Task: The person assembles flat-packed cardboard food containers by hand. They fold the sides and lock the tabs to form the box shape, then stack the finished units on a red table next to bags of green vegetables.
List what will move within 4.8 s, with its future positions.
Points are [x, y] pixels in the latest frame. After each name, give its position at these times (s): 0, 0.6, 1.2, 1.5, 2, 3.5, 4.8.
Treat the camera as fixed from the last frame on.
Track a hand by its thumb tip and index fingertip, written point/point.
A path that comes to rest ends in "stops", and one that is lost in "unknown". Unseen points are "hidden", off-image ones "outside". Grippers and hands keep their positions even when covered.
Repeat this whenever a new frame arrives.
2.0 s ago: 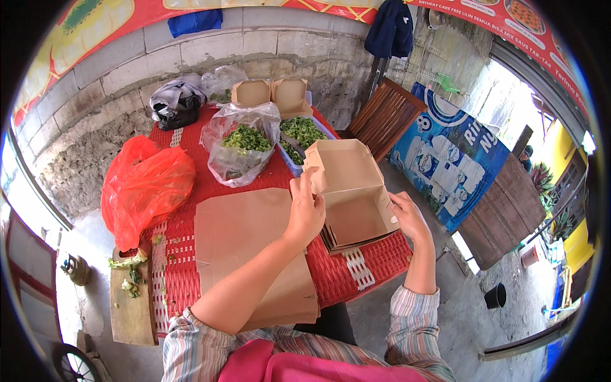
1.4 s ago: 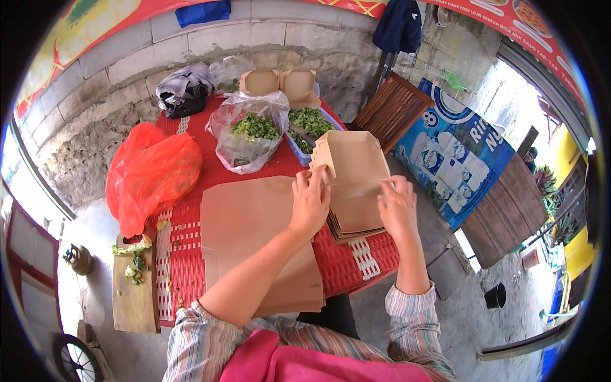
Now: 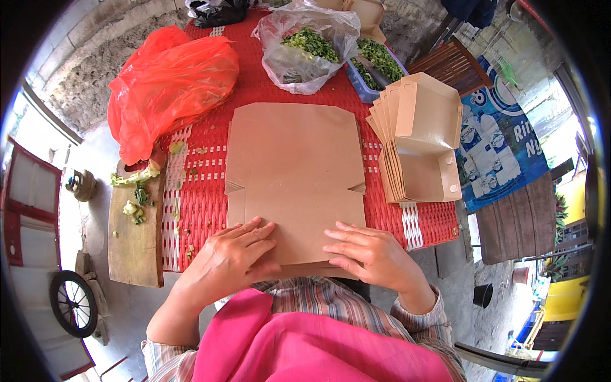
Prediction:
left hand: [270, 263]/[271, 242] [268, 241]/[267, 237] [269, 271]/[277, 251] [248, 267]/[250, 247] [243, 243]/[238, 231] [260, 230]/[267, 197] [237, 227]/[225, 208]
right hand: [334, 264]/[330, 247] [331, 241]/[329, 235] [314, 268]/[301, 248] [336, 261]/[328, 243] [351, 257]/[378, 203] [352, 224]/[343, 199] [368, 233]/[376, 210]

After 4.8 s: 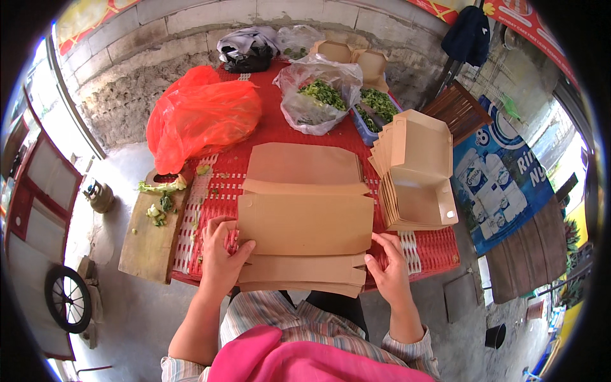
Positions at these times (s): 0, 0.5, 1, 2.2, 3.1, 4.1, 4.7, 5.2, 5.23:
brown cardboard box blank: [305, 218] [298, 243] [296, 214] [297, 217] [301, 171] [293, 194] stops
left hand: [248, 243]/[239, 225] [248, 309]/[247, 291] [257, 236]/[219, 200] [256, 279]/[257, 254] [262, 203]/[264, 195] [281, 277]/[282, 268] [277, 263]/[288, 249] [236, 275]/[251, 254] [235, 275]/[249, 254]
right hand: [368, 259]/[375, 238] [358, 280]/[348, 268] [348, 238]/[359, 214] [349, 268]/[343, 253] [355, 253]/[354, 233] [326, 273]/[318, 260] [319, 262]/[304, 242] [355, 266]/[336, 250] [357, 264]/[339, 250]

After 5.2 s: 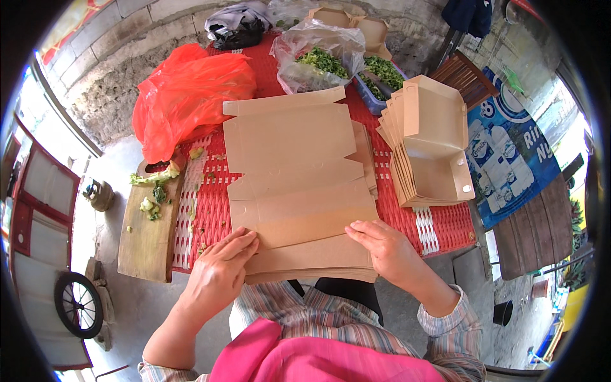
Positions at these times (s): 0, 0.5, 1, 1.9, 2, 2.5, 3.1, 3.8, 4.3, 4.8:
brown cardboard box blank: [296, 172] [304, 191] [291, 198] [295, 197] [294, 199] [294, 199] [290, 201] [288, 194] stops
left hand: [240, 265]/[253, 241] [269, 272]/[267, 265] [313, 271]/[316, 261] [328, 233]/[319, 231] [326, 234]/[317, 230] [280, 270]/[283, 243] [288, 267]/[288, 248] [290, 262]/[306, 237] [291, 264]/[308, 231] [292, 266]/[304, 233]
right hand: [371, 244]/[350, 229] [308, 271]/[292, 246] [364, 260]/[369, 251] [362, 263]/[356, 246] [363, 265]/[357, 248] [331, 271]/[324, 250] [335, 259]/[332, 249] [323, 222]/[328, 213] [322, 224]/[325, 207] [324, 255]/[327, 232]

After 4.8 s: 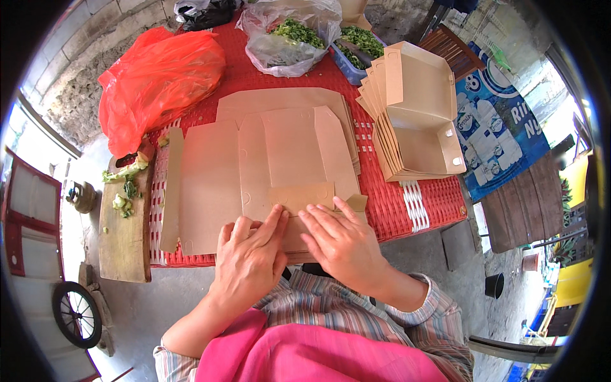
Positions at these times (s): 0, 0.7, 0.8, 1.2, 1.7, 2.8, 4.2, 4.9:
brown cardboard box blank: [260, 174] [274, 184] [273, 185] [275, 181] [275, 176] [273, 179] [271, 206] [287, 139]
left hand: [272, 252]/[282, 215] [271, 268]/[271, 245] [270, 266]/[271, 244] [245, 263]/[240, 255] [241, 225]/[239, 219] [200, 280]/[197, 259] [216, 283]/[194, 255] [208, 208]/[212, 183]
right hand: [306, 238]/[308, 212] [290, 275]/[274, 242] [297, 267]/[284, 237] [296, 252]/[284, 231] [287, 239]/[270, 218] [272, 265]/[261, 238] [266, 290]/[243, 278] [389, 173]/[456, 140]

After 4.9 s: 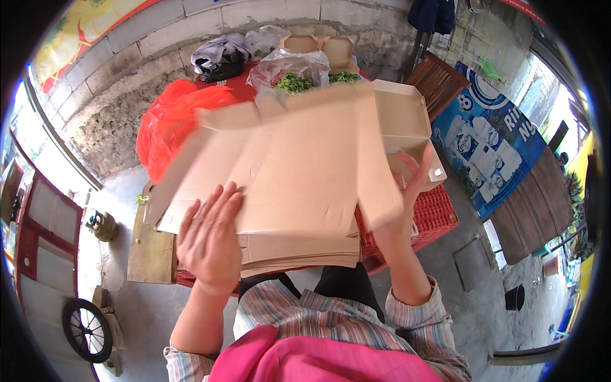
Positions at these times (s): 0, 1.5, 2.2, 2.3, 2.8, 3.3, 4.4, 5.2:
brown cardboard box blank: [284, 164] [278, 210] [276, 212] [276, 212] [276, 210] [273, 211] [283, 207] [276, 196]
left hand: [232, 212]/[235, 194] [307, 264]/[306, 241] [302, 263]/[304, 252] [299, 256]/[300, 250] [303, 251]/[309, 238] [292, 273]/[306, 239] [261, 242]/[262, 237] [259, 229]/[261, 218]
right hand: [366, 186]/[415, 150] [345, 225]/[346, 220] [334, 261]/[334, 242] [334, 256]/[335, 242] [334, 243]/[325, 232] [334, 254]/[319, 238] [298, 240]/[280, 216] [295, 234]/[287, 219]

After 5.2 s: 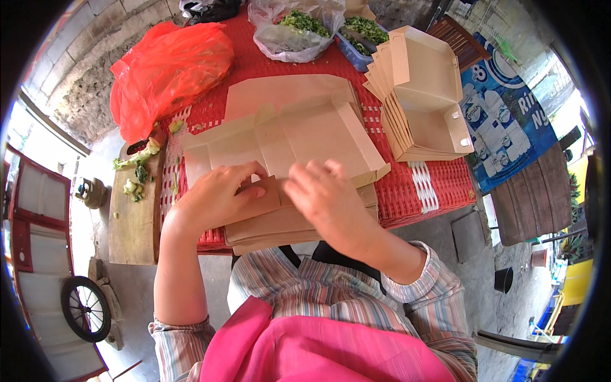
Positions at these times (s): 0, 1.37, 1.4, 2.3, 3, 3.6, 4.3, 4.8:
brown cardboard box blank: [279, 151] [278, 157] [278, 157] [280, 156] [267, 53] outside [209, 116] [216, 93]
left hand: [257, 191]/[259, 177] [213, 222]/[199, 199] [213, 221]/[202, 198] [209, 252]/[205, 220] [207, 150]/[205, 145] [283, 115]/[296, 84] [269, 118]/[272, 114] [274, 114]/[274, 110]
right hand: [302, 199]/[292, 180] [261, 254]/[243, 212] [261, 254]/[243, 211] [282, 244]/[264, 202] [308, 113]/[310, 59] [308, 71]/[309, 68] [302, 97]/[301, 91] [302, 106]/[304, 100]

